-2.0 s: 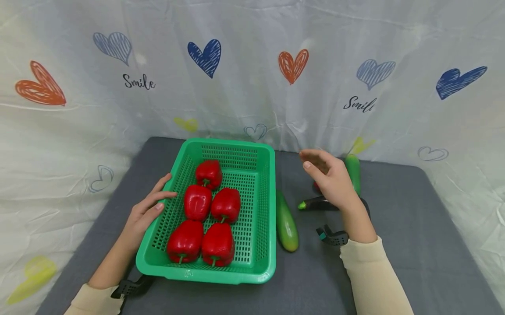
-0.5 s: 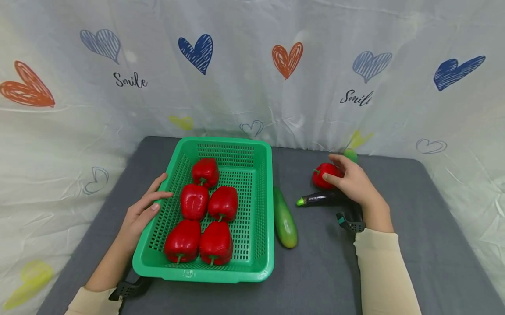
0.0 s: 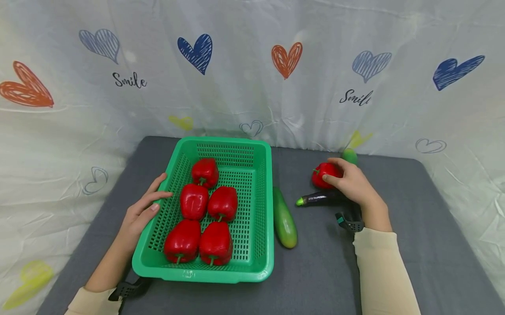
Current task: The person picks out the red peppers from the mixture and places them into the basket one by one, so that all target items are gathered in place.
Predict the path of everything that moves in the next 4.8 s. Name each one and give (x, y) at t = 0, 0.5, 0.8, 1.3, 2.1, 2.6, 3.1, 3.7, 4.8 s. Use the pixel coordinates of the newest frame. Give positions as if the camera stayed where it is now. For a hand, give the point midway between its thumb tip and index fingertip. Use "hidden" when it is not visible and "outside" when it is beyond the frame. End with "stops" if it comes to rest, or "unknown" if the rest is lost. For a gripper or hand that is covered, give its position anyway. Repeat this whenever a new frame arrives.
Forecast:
red bell pepper: (326, 176) (325, 176) (324, 176) (324, 175) (322, 174) (321, 174) (321, 167) (317, 161) (296, 152)
right hand: (324, 167) (322, 168) (322, 168) (323, 167) (323, 163) (323, 164) (325, 159) (322, 155) (299, 149)

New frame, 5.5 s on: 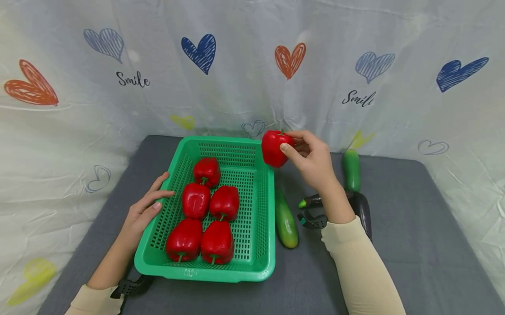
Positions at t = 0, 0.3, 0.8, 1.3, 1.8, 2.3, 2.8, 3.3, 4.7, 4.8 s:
red bell pepper: (276, 149) (267, 148) (254, 147) (241, 154) (235, 158) (231, 164) (231, 168) (230, 172) stops
right hand: (283, 141) (273, 138) (258, 137) (243, 143) (237, 146) (233, 152) (233, 159) (233, 164) (232, 155) (232, 154)

